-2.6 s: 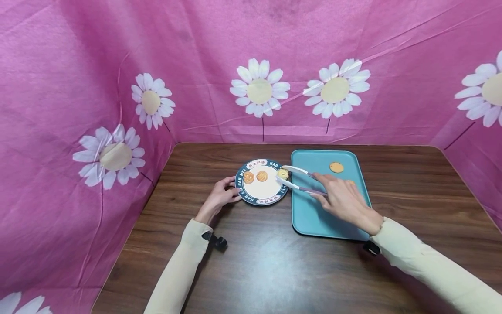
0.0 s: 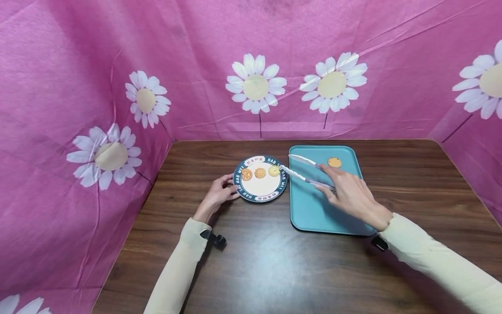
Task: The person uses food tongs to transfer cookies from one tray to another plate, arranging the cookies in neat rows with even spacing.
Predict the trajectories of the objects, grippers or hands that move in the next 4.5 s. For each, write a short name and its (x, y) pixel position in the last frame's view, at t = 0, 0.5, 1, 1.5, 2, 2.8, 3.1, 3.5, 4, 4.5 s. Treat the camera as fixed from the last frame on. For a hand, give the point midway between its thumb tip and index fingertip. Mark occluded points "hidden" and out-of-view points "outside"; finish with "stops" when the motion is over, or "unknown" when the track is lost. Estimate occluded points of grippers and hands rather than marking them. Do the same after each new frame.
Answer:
white-tipped food tongs: (315, 174) (330, 172) (341, 171) (351, 172) (356, 173) (359, 176) stops
right hand: (324, 177) (339, 174) (352, 173) (360, 173) (366, 176) (370, 178) stops

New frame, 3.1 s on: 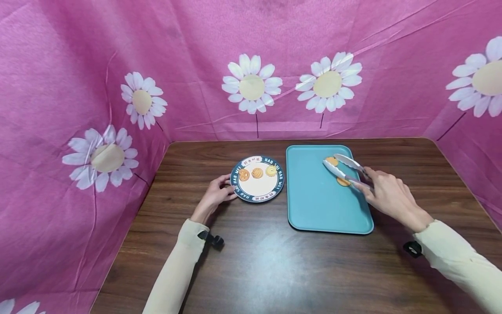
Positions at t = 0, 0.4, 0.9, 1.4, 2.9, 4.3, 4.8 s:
white-tipped food tongs: (356, 175) (356, 176) (357, 176) (354, 176) (321, 184) (290, 191) (285, 192)
round golden cookie: (332, 161) (332, 161) (331, 162) (329, 161) (295, 172) (264, 183) (260, 185)
right hand: (367, 178) (368, 178) (367, 178) (364, 178) (330, 187) (298, 194) (293, 193)

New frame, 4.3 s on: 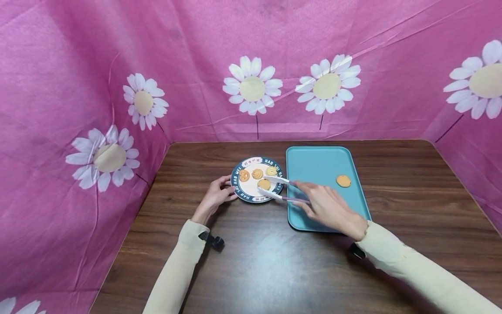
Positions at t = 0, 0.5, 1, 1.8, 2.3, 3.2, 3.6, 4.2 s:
white-tipped food tongs: (289, 191) (285, 192) (283, 192) (287, 190) (300, 187) (328, 181) (334, 176) (347, 173)
right hand: (298, 194) (292, 194) (290, 193) (294, 193) (309, 189) (339, 185) (346, 180) (358, 174)

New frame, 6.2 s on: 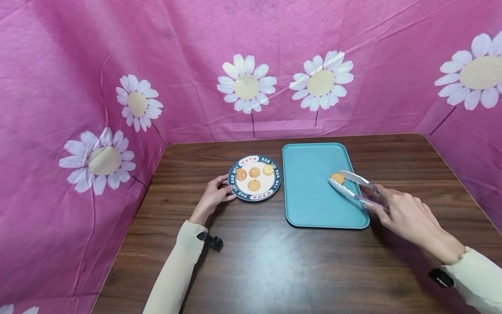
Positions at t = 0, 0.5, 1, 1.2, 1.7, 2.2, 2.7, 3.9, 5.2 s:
white-tipped food tongs: (365, 192) (365, 192) (365, 192) (365, 192) (366, 192) (361, 191) (349, 190) (316, 186) (301, 188)
round golden cookie: (338, 178) (338, 178) (336, 178) (336, 178) (336, 178) (332, 178) (320, 177) (289, 177) (274, 181)
right hand: (376, 196) (377, 197) (376, 196) (377, 196) (377, 197) (374, 194) (361, 193) (327, 190) (311, 190)

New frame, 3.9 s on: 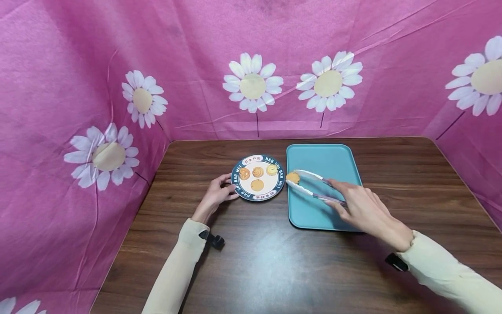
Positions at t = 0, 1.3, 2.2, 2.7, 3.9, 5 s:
white-tipped food tongs: (321, 188) (305, 189) (298, 183) (297, 183) (316, 178) (370, 179)
round golden cookie: (293, 178) (278, 181) (273, 183) stops
right hand: (332, 192) (315, 192) (307, 188) (306, 188) (324, 180) (383, 181)

